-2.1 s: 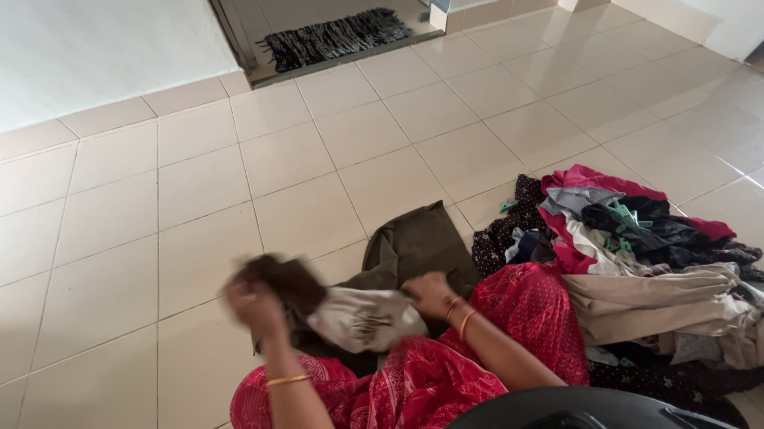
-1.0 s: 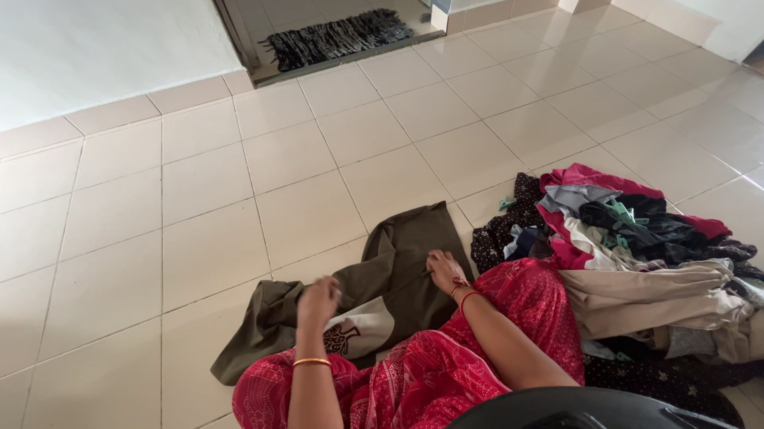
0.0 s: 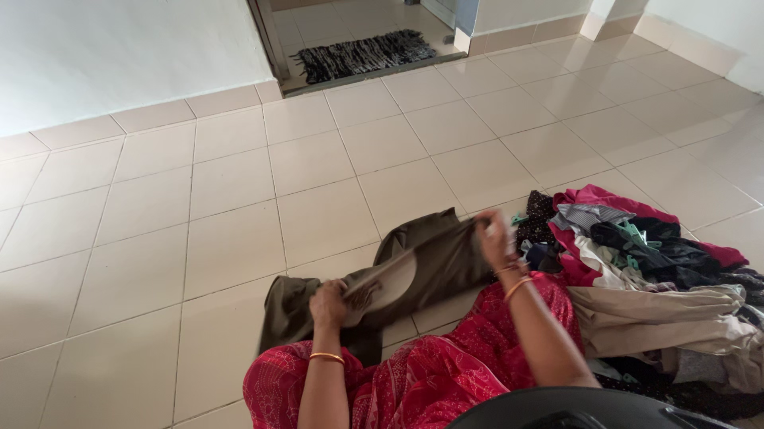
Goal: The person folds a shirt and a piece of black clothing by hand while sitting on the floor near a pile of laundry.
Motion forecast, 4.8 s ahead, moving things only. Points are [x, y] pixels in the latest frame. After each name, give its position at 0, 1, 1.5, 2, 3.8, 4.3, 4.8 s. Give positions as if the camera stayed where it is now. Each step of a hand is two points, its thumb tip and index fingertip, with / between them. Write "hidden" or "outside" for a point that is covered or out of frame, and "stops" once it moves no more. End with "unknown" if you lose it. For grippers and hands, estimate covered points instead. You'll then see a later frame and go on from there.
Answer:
olive shirt with tree print: [382, 280] [427, 277] [426, 280] [426, 280] [307, 98] [303, 206] [333, 235]
left hand: [338, 298]/[344, 289] [348, 305]/[347, 302] [346, 297]/[348, 293] [368, 301]/[353, 298] [69, 42]/[45, 16] [246, 282]/[217, 261] [268, 339]/[264, 315]
right hand: [478, 219]/[478, 215] [554, 223]/[554, 217] [547, 237]/[551, 235] [542, 239]/[547, 237] outside [446, 172]/[447, 175] [450, 249]/[444, 249]

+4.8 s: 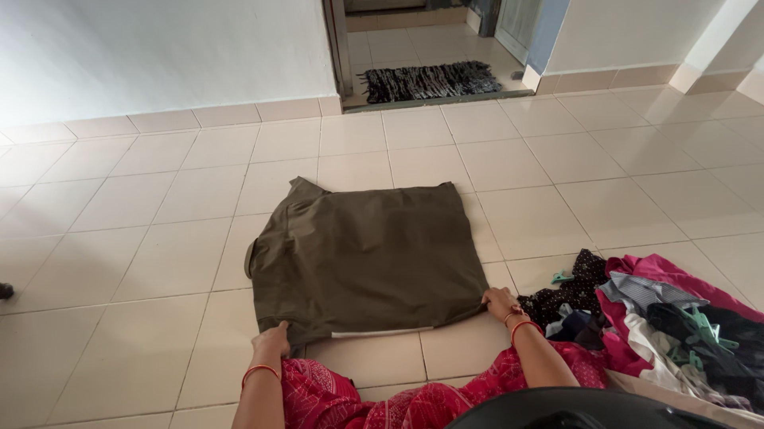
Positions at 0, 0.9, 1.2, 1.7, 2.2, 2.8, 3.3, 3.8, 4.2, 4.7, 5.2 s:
olive shirt with tree print: [368, 260] [387, 277] [388, 260] [385, 260] [381, 260] [383, 277] [385, 273] [382, 270] [385, 265] [383, 272] [384, 276]
left hand: [285, 350]/[286, 325] [273, 353]/[282, 325] [282, 266]/[286, 252] [299, 311]/[276, 296] [276, 296]/[263, 294] [293, 341]/[278, 338] [316, 308]/[293, 292] [303, 301]/[311, 280] [304, 304]/[302, 275] [293, 341]/[278, 305] [376, 302]/[369, 280]
right hand: [485, 299]/[479, 298] [518, 315]/[522, 317] [506, 278]/[505, 272] [496, 286]/[510, 296] [510, 286]/[517, 286] [518, 289]/[520, 286] [515, 286]/[509, 285] [511, 278]/[499, 265] [510, 281]/[500, 264] [509, 287]/[497, 270] [444, 299]/[447, 276]

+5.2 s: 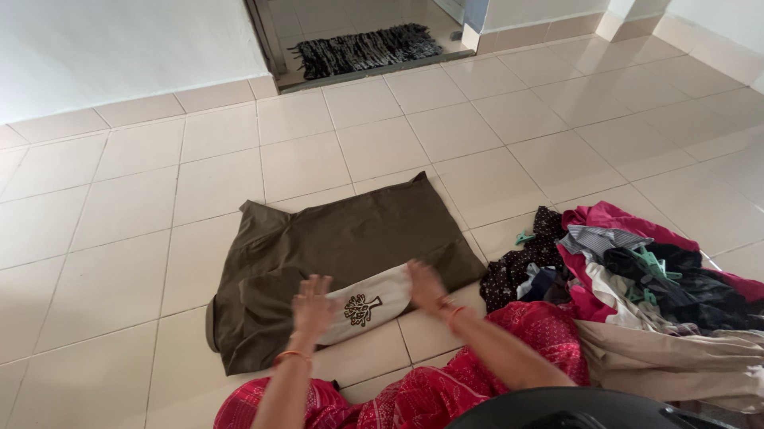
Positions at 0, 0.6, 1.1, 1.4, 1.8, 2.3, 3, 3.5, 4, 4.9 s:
olive shirt with tree print: [341, 272] [334, 270] [334, 271] [343, 274] [350, 276] [342, 268] [325, 267] stops
left hand: [337, 301]/[326, 278] [369, 314]/[353, 291] [368, 317]/[353, 293] [373, 323]/[357, 297] [371, 329]/[368, 312] [242, 311]/[226, 305] [258, 289]/[258, 278] [261, 309]/[253, 286] [236, 333]/[240, 335] [248, 348]/[241, 327]
right hand: [406, 285]/[406, 260] [427, 259]/[450, 237] [448, 243]/[469, 233] [421, 329]/[405, 290] outside [342, 427]/[312, 414] [286, 298]/[273, 273] [264, 285]/[260, 278] [272, 273]/[271, 267] [339, 313]/[318, 302]

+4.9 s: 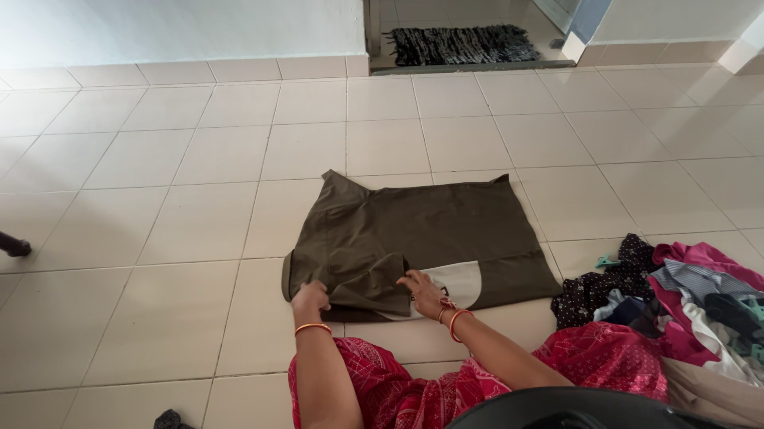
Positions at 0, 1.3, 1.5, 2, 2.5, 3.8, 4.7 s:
left hand: [326, 309]/[321, 288] [327, 246]/[324, 246] [336, 256]/[317, 247] [339, 244]/[330, 245] [324, 244]/[324, 240] [316, 274]/[311, 265] [335, 270]/[338, 251]
right hand: [417, 297]/[400, 282] [393, 231]/[389, 226] [394, 236]/[392, 230] [373, 245]/[376, 232] [386, 240]/[383, 238] [378, 230]/[380, 228] [370, 277]/[373, 252]

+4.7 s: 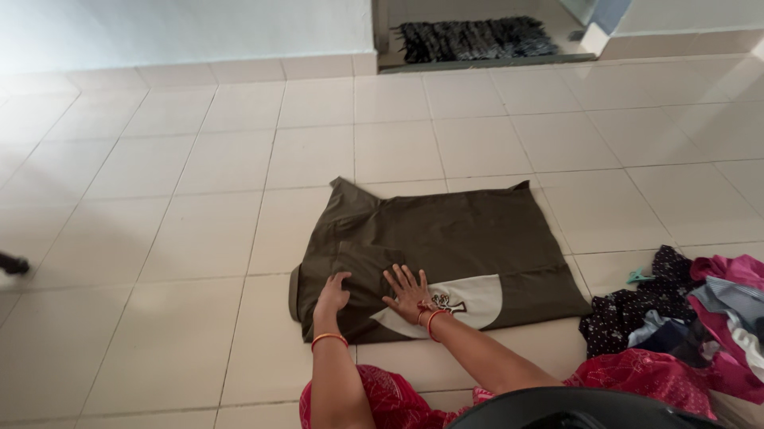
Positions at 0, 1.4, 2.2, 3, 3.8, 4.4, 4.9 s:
olive shirt with tree print: [434, 260] [437, 278] [420, 304] [417, 307] [412, 284] [421, 305] [421, 318]
left hand: [346, 292]/[348, 270] [317, 330]/[308, 329] [284, 358]/[266, 361] [326, 264]/[297, 251] [330, 228]/[316, 229] [302, 276]/[302, 262] [306, 322]/[307, 314]
right hand: [384, 299]/[387, 271] [588, 318]/[594, 307] [564, 317]/[568, 299] [508, 244]/[509, 228] [502, 212]/[500, 207] [534, 257]/[527, 250] [541, 286]/[537, 280]

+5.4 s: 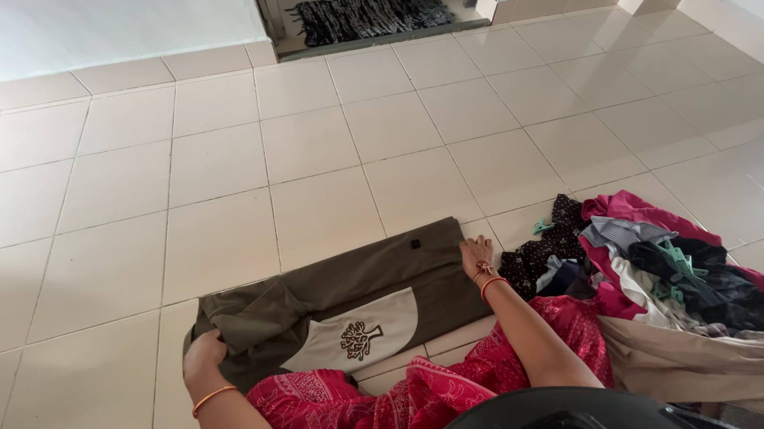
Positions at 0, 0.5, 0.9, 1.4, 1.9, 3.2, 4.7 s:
left hand: [223, 341]/[223, 331] [356, 279]/[347, 255] [348, 273]/[328, 255] [306, 283]/[301, 281] [318, 341]/[326, 318] [230, 353]/[232, 352] [218, 347]/[217, 326]
right hand: [467, 251]/[463, 249] [370, 262]/[378, 236] [424, 233]/[444, 211] [423, 268]/[434, 243] [412, 298]/[412, 273] [308, 330]/[294, 298] [306, 377]/[288, 366]

